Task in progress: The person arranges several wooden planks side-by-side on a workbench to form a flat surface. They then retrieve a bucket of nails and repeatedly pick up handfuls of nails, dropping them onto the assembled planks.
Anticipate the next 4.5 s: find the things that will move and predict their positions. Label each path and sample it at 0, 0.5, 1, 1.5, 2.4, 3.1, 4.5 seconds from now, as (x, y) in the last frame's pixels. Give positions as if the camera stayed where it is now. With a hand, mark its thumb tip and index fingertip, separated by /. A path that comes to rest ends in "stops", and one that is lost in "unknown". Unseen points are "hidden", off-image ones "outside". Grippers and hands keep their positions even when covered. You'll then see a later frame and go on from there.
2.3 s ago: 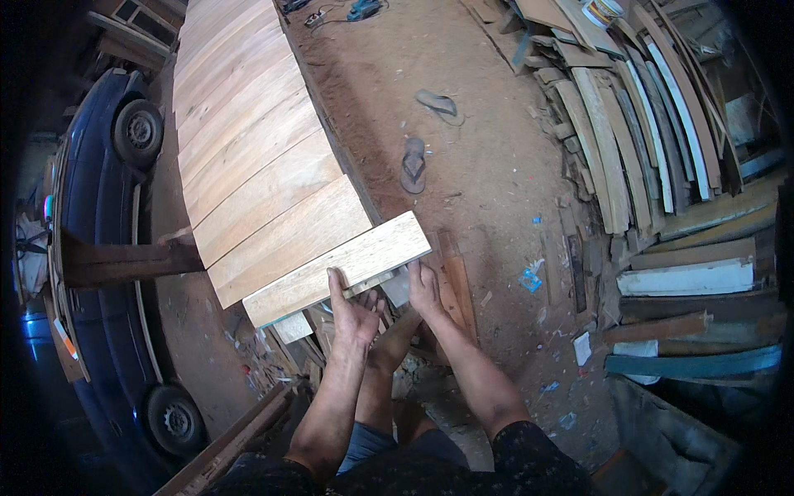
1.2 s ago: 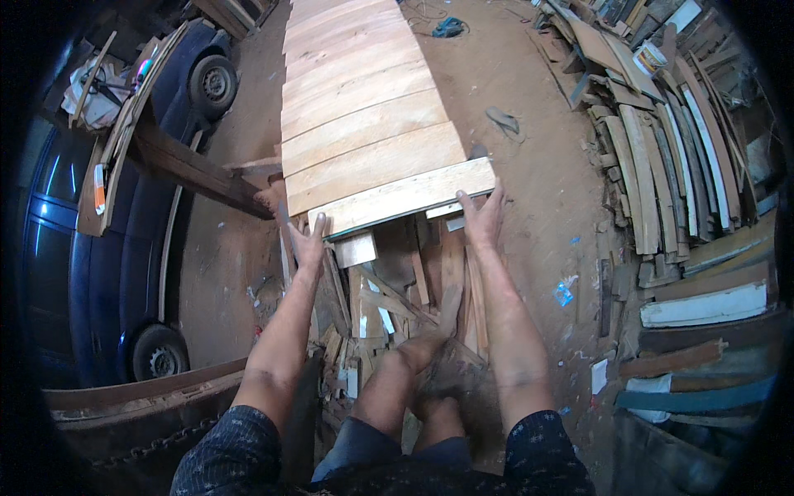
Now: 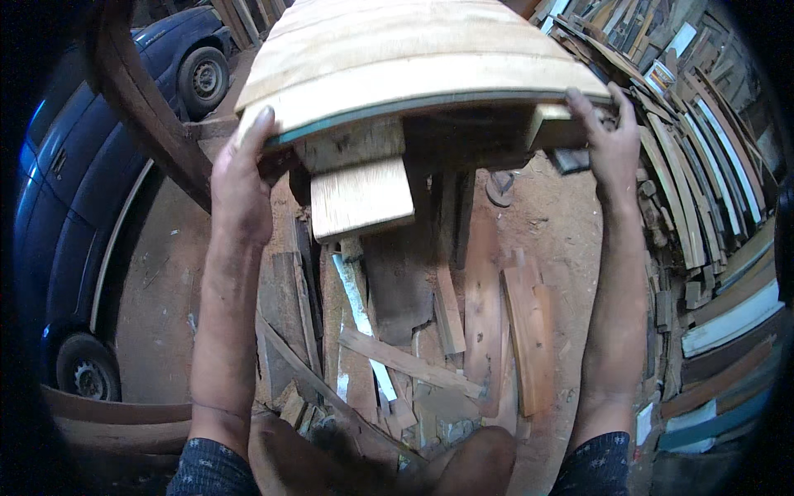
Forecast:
pale wooden plank: (422, 84) (312, 79) (262, 95) (259, 91) hidden hidden hidden
long thin wooden strip: (325, 394) (325, 394) (325, 394) (325, 394) (325, 394) (325, 394) (317, 379)
left hand: (263, 112)/(279, 110) (273, 122)/(277, 105) (286, 125)/(284, 108) (290, 121)/(283, 105) (310, 411)/(305, 408) (334, 445)/(322, 434) (363, 430)/(363, 396)
right hand: (572, 98)/(610, 92) (575, 108)/(615, 91) (575, 105)/(621, 91) (575, 104)/(613, 87) (443, 289)/(466, 265) (425, 303)/(442, 276) (371, 425)/(368, 403)

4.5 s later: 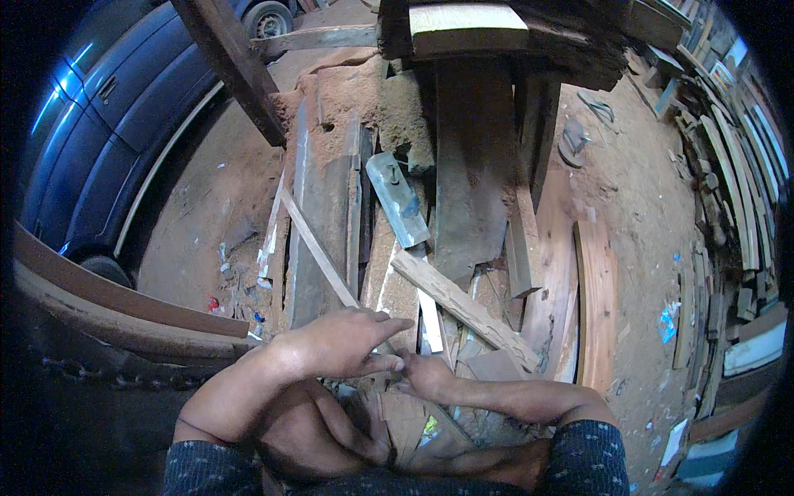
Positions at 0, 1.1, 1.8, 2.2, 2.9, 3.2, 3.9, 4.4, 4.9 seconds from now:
pale wooden plank: hidden outside outside outside (528, 12) (534, 17) stops
long thin wooden strip: (351, 304) (413, 225) (343, 147) outside stops
left hand: (400, 371)/(407, 327) (424, 322)/(409, 285) (355, 103)/(352, 113) (328, 66)/(326, 65) outside/(357, 5) outside/(372, 12) (359, 13)/(375, 27) (361, 8)/(381, 22) (362, 5)/(378, 19)
right hand: (401, 383)/(404, 356) (407, 219)/(412, 184) (431, 234)/(446, 212) (429, 260)/(432, 248) (677, 29)/(680, 43) (667, 44)/(664, 50) (665, 46)/(665, 54) (664, 59)/(665, 65) (665, 53)/(666, 61)

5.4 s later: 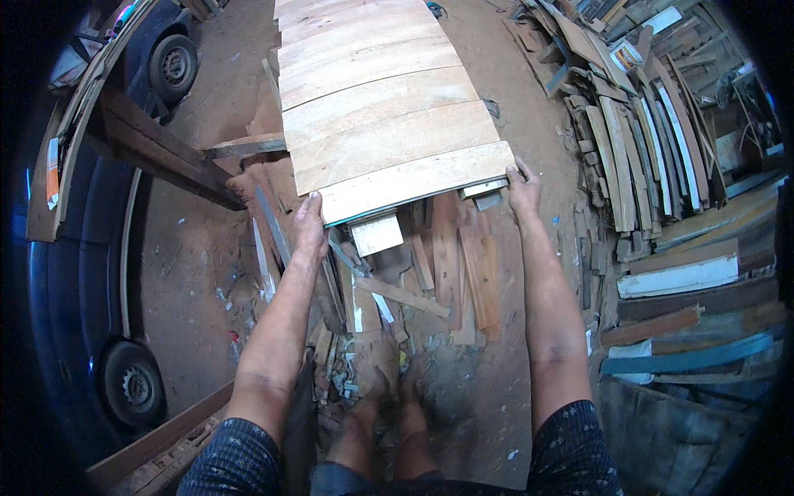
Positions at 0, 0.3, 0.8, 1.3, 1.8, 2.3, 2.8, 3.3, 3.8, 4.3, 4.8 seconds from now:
left hand: (315, 194)/(324, 189) (314, 193)/(321, 189) (312, 191)/(321, 185) (314, 193)/(322, 187) (294, 264)/(302, 262) (320, 358)/(324, 365) (523, 252)/(514, 253) (498, 241)/(497, 250) (478, 22)/(476, 26) outside/(479, 5) outside
right hand: (507, 168)/(513, 160) (506, 167)/(513, 159) (506, 165)/(513, 156) (507, 166)/(513, 157) (525, 251)/(536, 244) (529, 451)/(528, 449) (636, 291)/(635, 288) (630, 188)/(623, 190) (622, 120)/(620, 126) (622, 56)/(630, 58) (616, 51)/(619, 52)

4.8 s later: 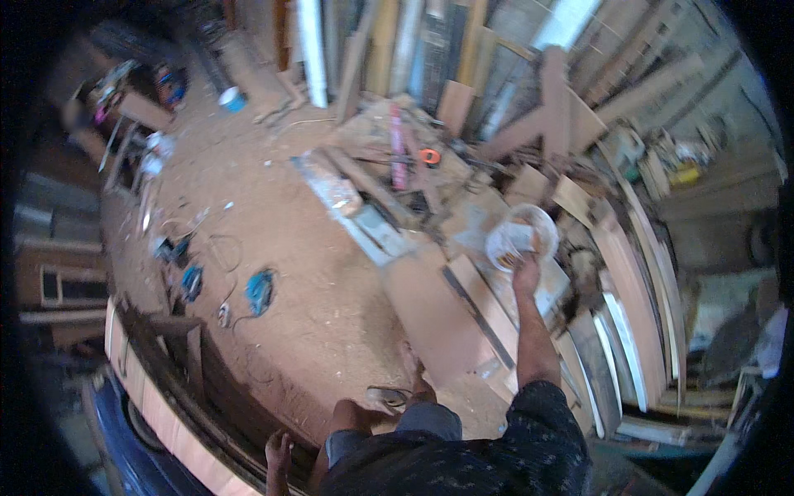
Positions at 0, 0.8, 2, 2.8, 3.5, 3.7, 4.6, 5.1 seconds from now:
white tub with orange label: (520, 239) hidden hidden hidden (500, 252) (500, 252) (500, 252) hidden
white bucket of nails: hidden (154, 253) (154, 253) (153, 252) (118, 216) (102, 239) (173, 476) (196, 492)
left hand: (287, 441)/(285, 438) (160, 279)/(165, 284) (124, 191)/(127, 196) (160, 200)/(166, 202) (216, 176)/(218, 172) (230, 217)/(235, 209) (221, 359)/(223, 351) outside
right hand: (511, 259)/(518, 248) (315, 255)/(321, 252) (191, 124)/(194, 124) (158, 245)/(161, 244) (114, 212)/(116, 210) (95, 233)/(97, 232) (160, 471)/(166, 474) (183, 478)/(184, 475)

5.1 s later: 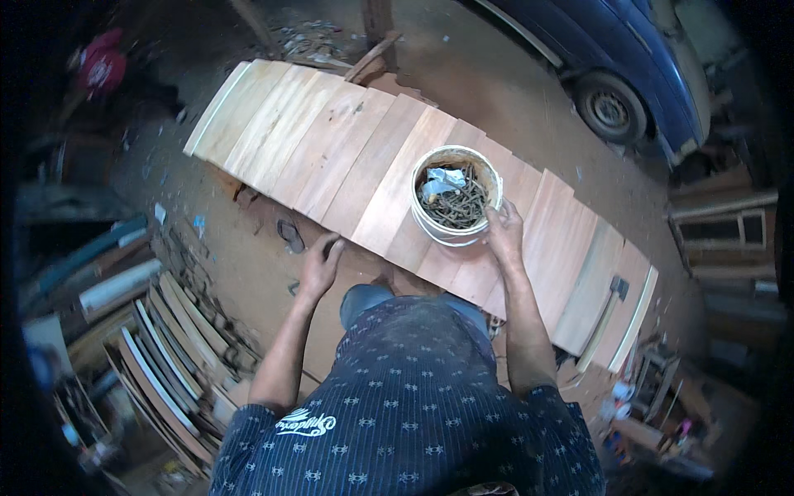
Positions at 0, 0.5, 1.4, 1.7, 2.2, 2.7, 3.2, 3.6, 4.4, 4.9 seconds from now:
wooden-handled hatchet: (604, 316) (604, 316) (606, 313) (605, 312) (609, 321) (589, 297) (468, 282) (443, 246) (456, 247) (464, 248)
small plastic bag: (442, 182) hidden hidden hidden hidden hidden hidden hidden (443, 232) (424, 219)
left hand: (341, 248)/(338, 242) (448, 197)/(457, 181) (462, 205)/(477, 192) (448, 198)/(462, 194) (452, 183)/(451, 181) (439, 194)/(446, 196) (443, 199)/(462, 189) (444, 177)/(471, 165) (427, 244)/(445, 238) (359, 167)/(365, 163)
right hand: (486, 208)/(493, 197) (491, 262)/(496, 259) (579, 334)/(591, 338) (577, 333)/(596, 335) (586, 339)/(603, 341) (577, 295)/(566, 304) (431, 292)/(449, 293) (497, 232)/(510, 227) (443, 192)/(456, 197) (441, 186)/(443, 189)

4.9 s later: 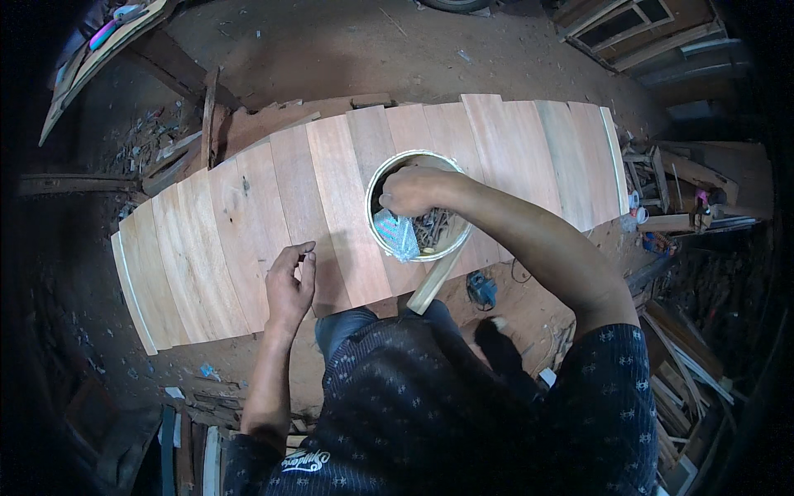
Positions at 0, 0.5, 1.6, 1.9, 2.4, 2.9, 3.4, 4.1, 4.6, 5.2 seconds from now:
small plastic bag: (397, 233) (422, 228) (449, 201) (428, 184) (427, 183) (426, 181) (426, 181) hidden hidden hidden
left hand: (311, 255)/(311, 245) (337, 253)/(337, 241) (410, 242)/(402, 215) (448, 231)/(419, 197) (486, 239)/(456, 209) (420, 257)/(379, 246) (422, 254)/(382, 245) (420, 252)/(381, 243) (421, 255)/(385, 244) outside
right hand: (397, 203)/(397, 200) (420, 233)/(409, 211) (458, 199)/(452, 179) (452, 198)/(438, 184) (392, 222)/(383, 212) (428, 232)/(424, 234) (394, 215)/(396, 210) (401, 213)/(399, 197) (395, 213)/(394, 205) (388, 217)/(385, 207)

